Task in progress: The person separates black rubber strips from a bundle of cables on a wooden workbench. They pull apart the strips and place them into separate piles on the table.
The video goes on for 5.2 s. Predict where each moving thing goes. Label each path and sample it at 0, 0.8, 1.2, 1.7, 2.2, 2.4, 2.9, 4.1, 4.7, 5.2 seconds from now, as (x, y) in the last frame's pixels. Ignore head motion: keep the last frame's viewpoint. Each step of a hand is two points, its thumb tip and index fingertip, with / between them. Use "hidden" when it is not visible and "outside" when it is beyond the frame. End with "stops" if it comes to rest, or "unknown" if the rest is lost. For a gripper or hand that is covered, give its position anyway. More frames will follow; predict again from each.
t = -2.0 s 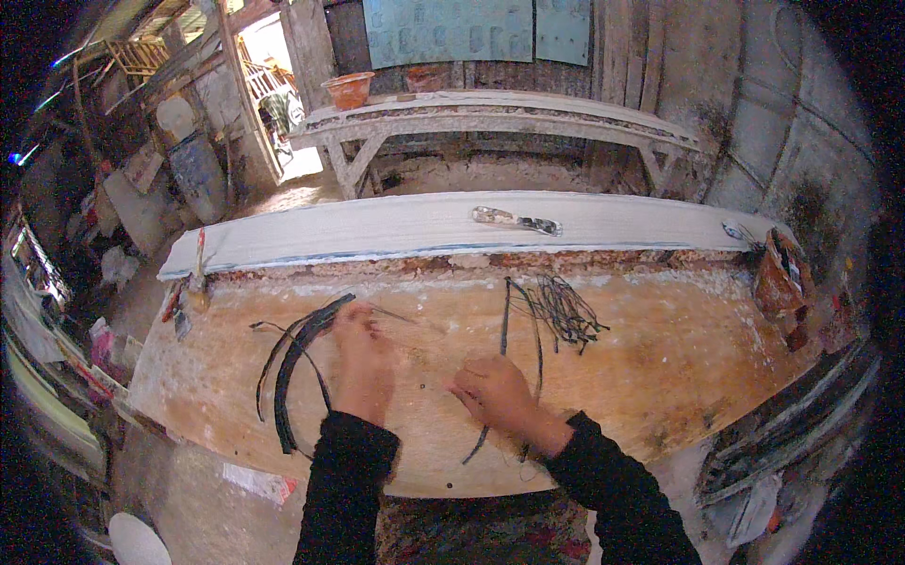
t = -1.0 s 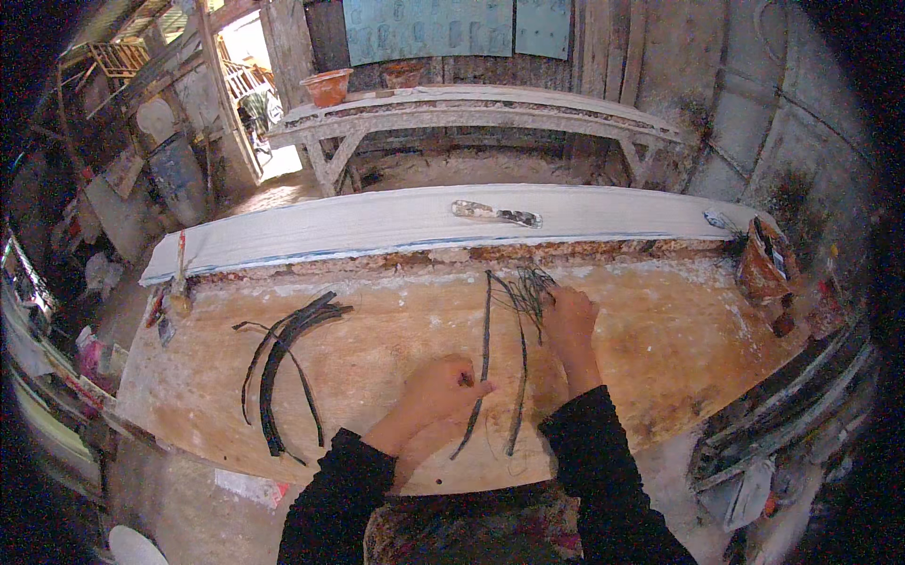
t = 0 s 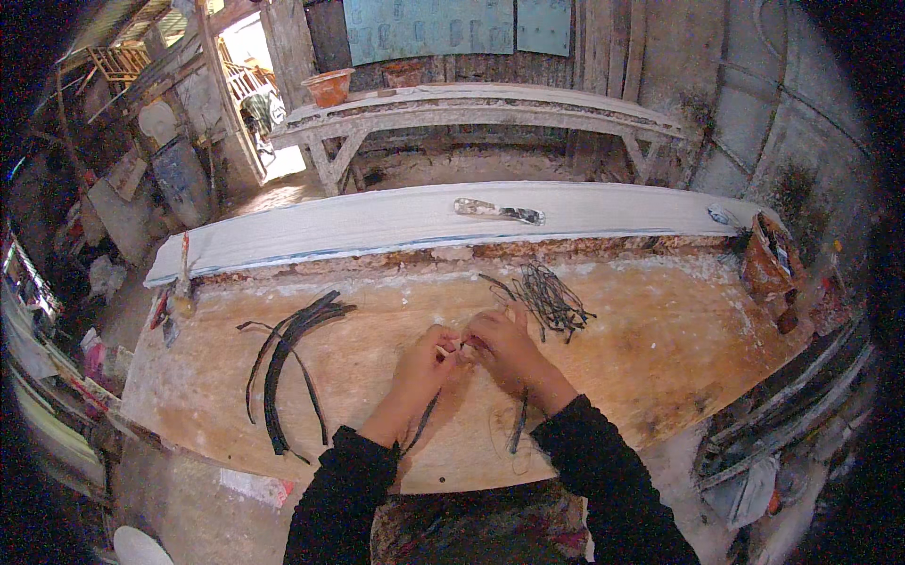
black rubber strip: (455, 353) (465, 312) (476, 300) (442, 249) (444, 288) (442, 294) (445, 301) (411, 299) (407, 301) (404, 309)
left hand: (455, 354)/(454, 341) (412, 325)/(411, 320) (420, 325)/(415, 321) (446, 330)/(450, 334) (454, 339)/(455, 343) (455, 341)/(458, 344) (454, 338)/(459, 345) (448, 329)/(447, 329) stops
right hand: (475, 346)/(469, 340) (536, 294)/(526, 303) (576, 276)/(567, 256) (471, 332)/(473, 331) (463, 341)/(466, 339) (461, 342)/(466, 339) (459, 342)/(468, 341) (464, 349)/(461, 330) (457, 349)/(464, 340) (466, 339)/(465, 331)

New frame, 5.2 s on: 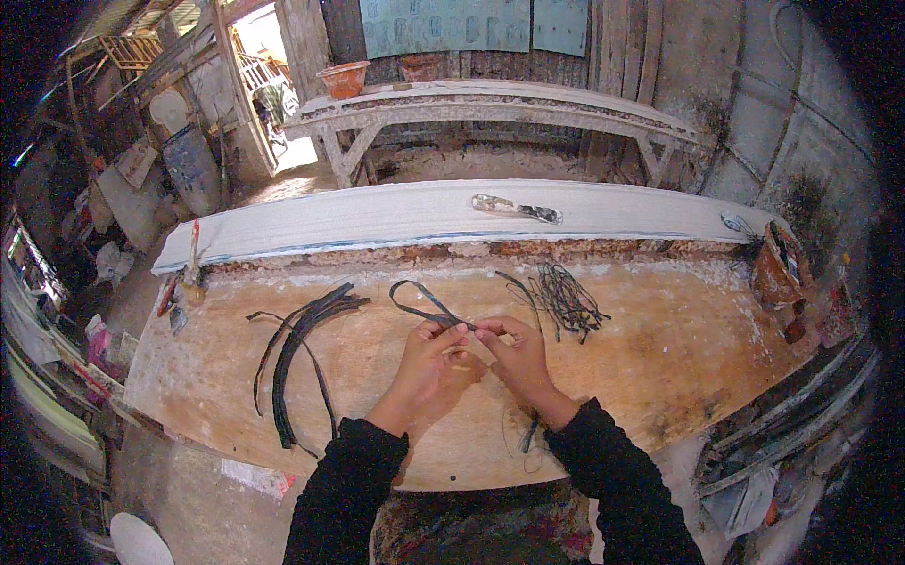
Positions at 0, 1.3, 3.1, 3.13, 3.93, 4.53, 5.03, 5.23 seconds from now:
black rubber strip: (426, 304) (449, 289) (508, 304) (508, 302) (473, 335) (476, 333) (502, 311) (504, 309)
left hand: (459, 328)/(460, 328) (459, 329)/(456, 329) (464, 339)/(462, 322) stops
right hand: (480, 336)/(480, 328) (480, 336)/(475, 331) (482, 355)/(472, 339) (482, 354)/(472, 338) (478, 330)/(480, 329) (480, 332)/(483, 331) (480, 339)/(478, 326) (478, 341)/(479, 331)

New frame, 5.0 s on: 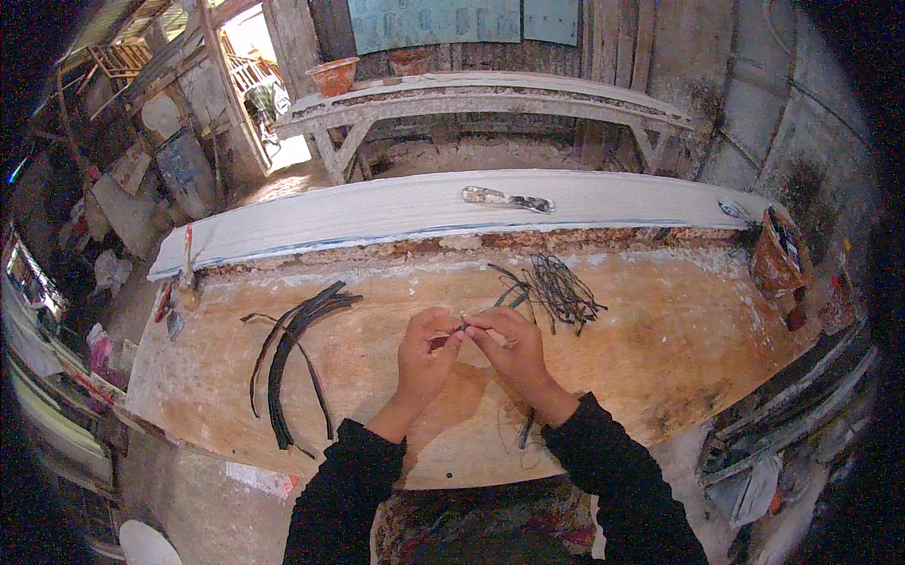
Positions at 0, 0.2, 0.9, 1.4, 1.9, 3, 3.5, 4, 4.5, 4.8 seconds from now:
black rubber strip: (495, 305) (497, 303) (467, 328) (467, 328) (470, 321) (468, 320) (462, 323) (474, 324) stops
left hand: (459, 336)/(446, 313) (460, 337)/(449, 319) (461, 329)/(456, 322) (461, 333)/(461, 326) (464, 336)/(462, 330) (465, 341)/(467, 336) (449, 341)/(450, 333) (461, 338)/(462, 337) (454, 333)/(453, 345) (450, 332)/(445, 338)
right hand: (473, 334)/(471, 321) (471, 336)/(472, 326) (472, 329)/(469, 329) (473, 330)/(472, 331) (468, 336)/(482, 330) (470, 336)/(481, 329) (462, 343)/(475, 337) (499, 312)/(491, 296) (485, 319)/(479, 307) (506, 311)/(498, 299)

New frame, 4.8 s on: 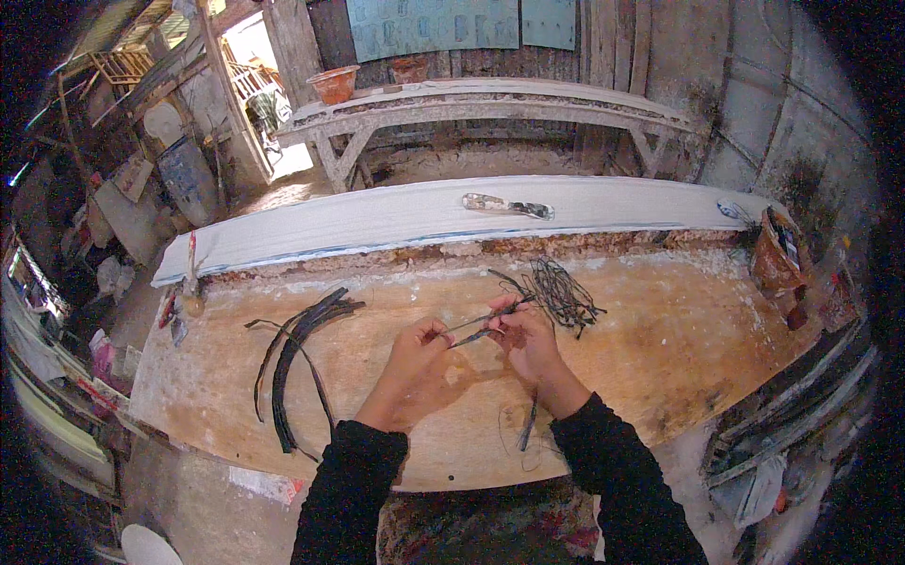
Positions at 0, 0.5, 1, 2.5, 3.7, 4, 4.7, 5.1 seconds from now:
black rubber strip: (477, 326) (467, 326) (493, 333) (483, 326) (486, 327) (448, 327) (490, 342) (463, 320)
left hand: (451, 337)/(446, 343) (443, 329)/(433, 337) (476, 363)/(466, 362) (460, 343)/(451, 344) (464, 345)/(456, 345) (417, 316)/(413, 318) (474, 360)/(469, 361) (435, 327)/(428, 327)
right hand: (505, 316)/(498, 304) (503, 317)/(493, 306) (515, 313)/(510, 293) (507, 311)/(509, 305) (512, 306)/(513, 303) (478, 339)/(476, 337) (502, 320)/(507, 315) (498, 318)/(499, 313)

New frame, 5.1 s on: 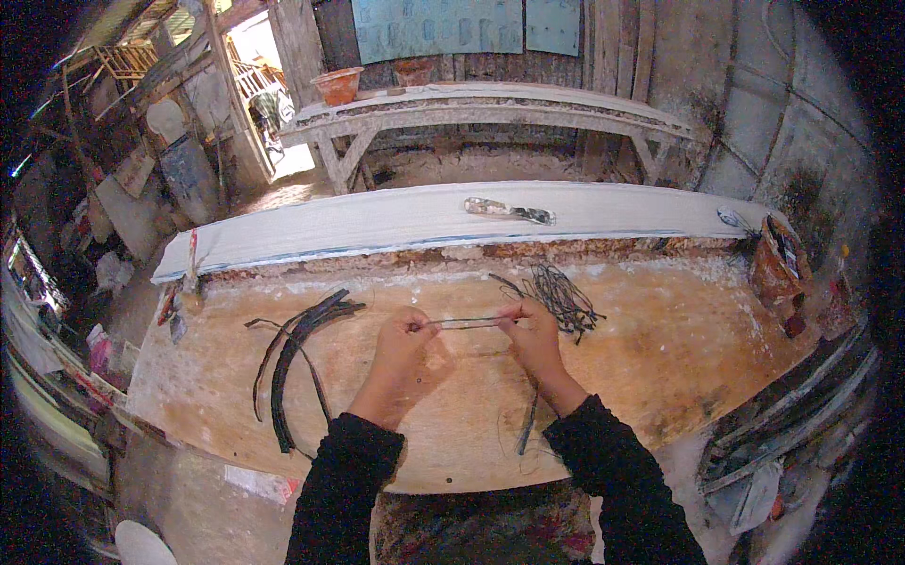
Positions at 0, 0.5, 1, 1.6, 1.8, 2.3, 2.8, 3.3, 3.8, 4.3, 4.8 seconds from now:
black rubber strip: (465, 323) (450, 340) (499, 345) (448, 345) (454, 342) (501, 344) (442, 341) (467, 330) (504, 352) (441, 337) (445, 362)
left hand: (438, 330)/(431, 329) (429, 322)/(424, 320) (486, 378)/(481, 375) (423, 318)/(419, 317) (432, 326)/(432, 325) (488, 377)/(482, 373) (420, 314)/(416, 317) (447, 333)/(444, 331) (498, 392)/(494, 385) (420, 315)/(417, 316) (438, 325)/(432, 324)
right hand: (500, 322)/(501, 317) (471, 369)/(469, 359) (511, 315)/(516, 311) (473, 363)/(473, 363) (475, 364)/(477, 361) (511, 311)/(510, 305) (465, 363)/(465, 359) (486, 339)/(490, 335) (504, 317)/(512, 317) (472, 360)/(471, 356) (451, 402)/(450, 394)

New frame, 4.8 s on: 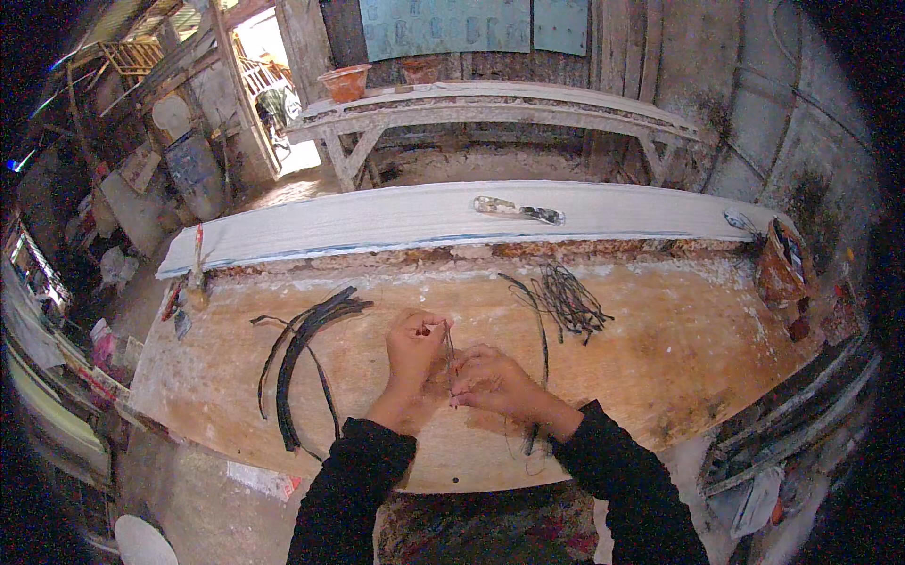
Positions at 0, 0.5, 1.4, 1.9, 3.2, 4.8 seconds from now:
black rubber strip: (451, 362) (498, 341) (456, 330) (447, 357) (459, 323) (552, 291)
left hand: (444, 324)/(438, 323) (484, 362)/(482, 357) (430, 316)/(430, 317) (441, 325)/(436, 324) (420, 309)/(422, 313) (439, 323)/(441, 317)
right hand: (457, 403)/(457, 394) (512, 323)/(519, 323) (483, 356)/(485, 354) (457, 403)/(453, 397) (492, 339)/(496, 336) (561, 308)/(571, 308)

